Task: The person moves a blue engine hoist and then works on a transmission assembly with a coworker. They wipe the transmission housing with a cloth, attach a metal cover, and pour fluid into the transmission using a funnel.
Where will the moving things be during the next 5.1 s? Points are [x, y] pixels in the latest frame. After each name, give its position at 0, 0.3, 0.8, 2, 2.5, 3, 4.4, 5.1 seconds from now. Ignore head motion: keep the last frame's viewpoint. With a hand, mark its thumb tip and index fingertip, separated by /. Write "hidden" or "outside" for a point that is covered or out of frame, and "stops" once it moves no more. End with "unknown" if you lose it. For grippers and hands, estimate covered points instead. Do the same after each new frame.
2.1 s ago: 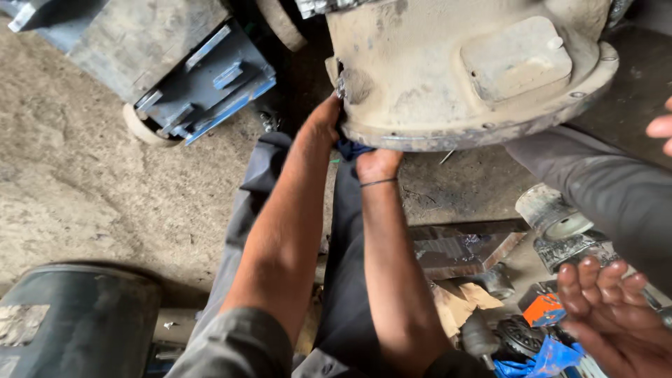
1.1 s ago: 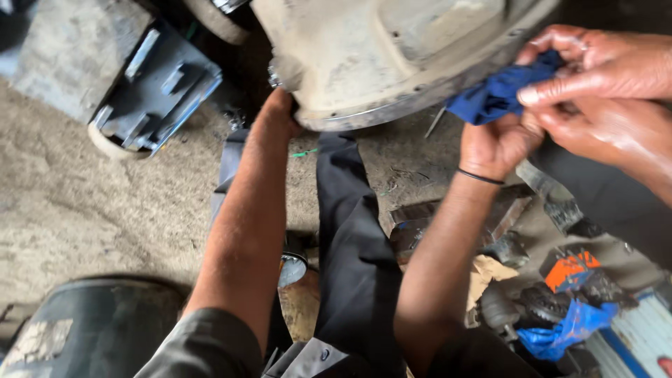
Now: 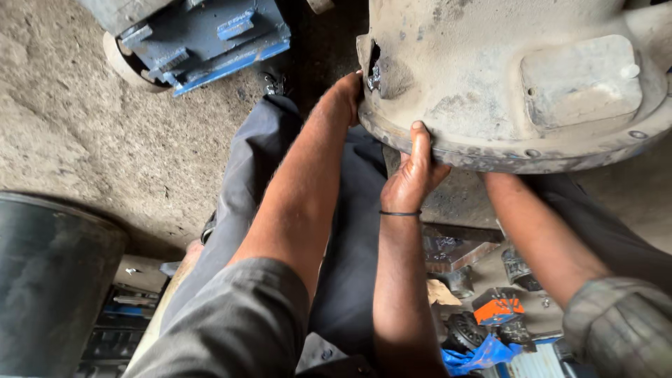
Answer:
metal transmission with beige bell housing: [509, 53] [503, 22] [510, 20] outside [297, 18] outside outside outside
blue cloth: [658, 102] outside stops
left hand: [365, 69]/[387, 84] [367, 77]/[387, 85] [379, 79]/[389, 92] [375, 119]/[397, 122] [293, 170]/[315, 172] [188, 132]/[214, 138] [158, 171]/[183, 165] [155, 183]/[185, 178]
right hand: [418, 130]/[428, 120] [418, 136]/[446, 121] [427, 141]/[447, 128] [454, 194]/[476, 174] [298, 284]/[314, 274] [165, 223]/[182, 212] [264, 242]/[251, 211] [150, 249]/[179, 232]

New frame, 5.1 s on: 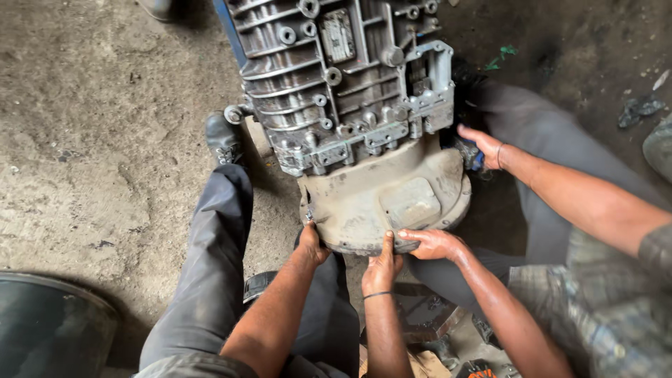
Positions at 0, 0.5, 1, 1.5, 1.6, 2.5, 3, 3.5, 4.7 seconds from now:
metal transmission with beige bell housing: [352, 105] [352, 98] [344, 101] [348, 93] [348, 94] [363, 127] [374, 128] [363, 101] [356, 124]
left hand: [312, 218]/[331, 216] [309, 216]/[327, 217] [307, 219]/[324, 219] [316, 221]/[333, 221] [316, 221]/[330, 228] [176, 224]/[172, 230] [125, 256]/[128, 263] [68, 324]/[61, 330] [233, 243]/[235, 244]
right hand: [389, 233]/[388, 229] [386, 234]/[386, 232] [387, 235]/[385, 230] [391, 237]/[391, 232] [390, 238]/[390, 234] [389, 226]/[381, 230] [395, 221]/[395, 221] [391, 227]/[394, 225] [365, 231]/[371, 221]

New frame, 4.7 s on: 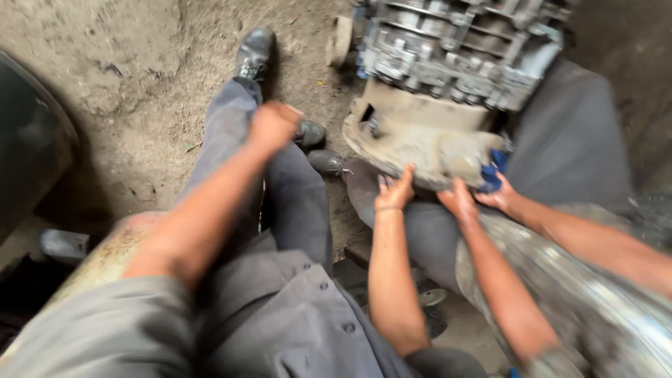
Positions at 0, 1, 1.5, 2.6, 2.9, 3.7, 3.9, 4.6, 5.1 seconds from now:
metal transmission with beige bell housing: [452, 68] [429, 75] [431, 75] [439, 77] [441, 78] [439, 74] [435, 70] [443, 60] [462, 58]
left hand: [291, 118]/[288, 122] [349, 123]/[351, 142] [347, 124]/[349, 143] [351, 133]/[356, 149] [348, 136]/[353, 147] [342, 124]/[341, 141] [344, 123]/[344, 141] [348, 124]/[349, 142] [216, 89]/[217, 99]
right hand: [410, 165]/[406, 165] [402, 160]/[403, 157] [404, 160]/[404, 159] [411, 167]/[406, 168] [412, 173]/[398, 183] [403, 163]/[400, 160] [403, 162]/[402, 161] [407, 165]/[403, 162] [389, 164]/[383, 167]

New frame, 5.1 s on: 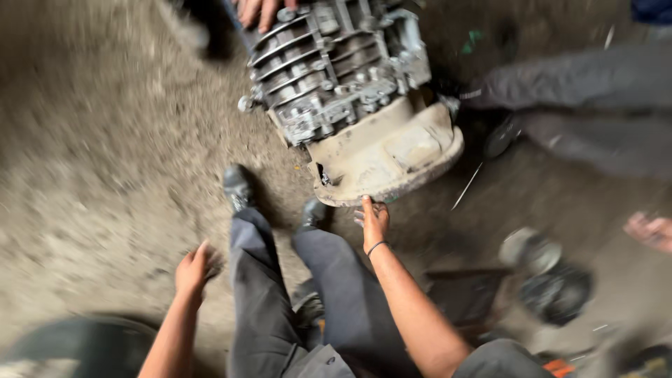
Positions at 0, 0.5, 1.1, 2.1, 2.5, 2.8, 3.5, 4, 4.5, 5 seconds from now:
metal transmission with beige bell housing: [346, 89] [394, 120] stops
left hand: [206, 245]/[214, 250] [218, 272]/[217, 282] [224, 278]/[223, 282] [294, 226]/[284, 229] [377, 217]/[362, 211] [435, 251]/[423, 239] [530, 247]/[521, 238] [586, 271]/[580, 262] [583, 339]/[577, 331] [462, 330]/[460, 325]
right hand: [366, 199]/[367, 203] [385, 271]/[379, 276] [459, 294]/[450, 297] [435, 322]/[421, 324] outside outside outside/[445, 375] outside outside [452, 348]/[445, 347]

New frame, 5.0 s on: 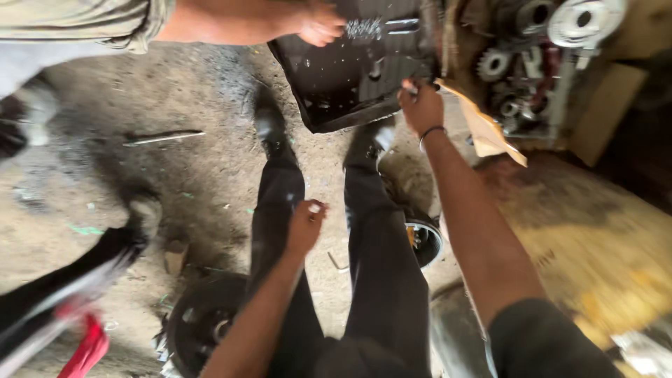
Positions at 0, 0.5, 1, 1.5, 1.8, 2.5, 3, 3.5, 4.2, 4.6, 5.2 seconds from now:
black-handled wire brush: [380, 27] [350, 34] [314, 42] [267, 52] [241, 62] [270, 58] [355, 103] [329, 116] [334, 104] [321, 98] [319, 99]
left hand: [322, 208]/[320, 205] [346, 197]/[343, 202] [341, 188]/[341, 196] [339, 200]/[341, 197] [340, 194]/[341, 198] [334, 189]/[337, 196] [333, 191]/[334, 198] [333, 196]/[335, 202] [330, 206]/[333, 204] [328, 202]/[331, 199] [329, 197]/[333, 200]

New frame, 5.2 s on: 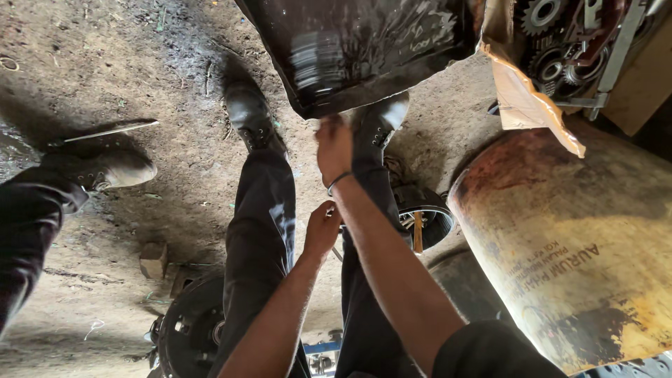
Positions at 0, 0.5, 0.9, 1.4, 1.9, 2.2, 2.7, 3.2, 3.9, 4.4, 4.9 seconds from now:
black-handled wire brush: [318, 76] [294, 76] [297, 72] [276, 54] [325, 52] [366, 166] [415, 280] [431, 312] [428, 273] hidden hidden
left hand: [341, 207]/[345, 208] [339, 209]/[342, 201] [339, 207]/[341, 199] [337, 207]/[341, 198] [316, 196]/[320, 196] [290, 216]/[293, 217] [223, 234]/[218, 240] [378, 285]/[366, 279] [315, 263]/[306, 260] [220, 213]/[220, 218] [158, 149]/[153, 150]
right hand: [325, 117]/[323, 117] [316, 107]/[312, 114] [315, 101]/[313, 107] [306, 84]/[310, 86] [321, 105]/[321, 107] [370, 197]/[358, 200] [413, 295]/[400, 291] [433, 317]/[428, 319] [423, 270]/[418, 268] [361, 243]/[362, 237] [371, 266]/[372, 265]

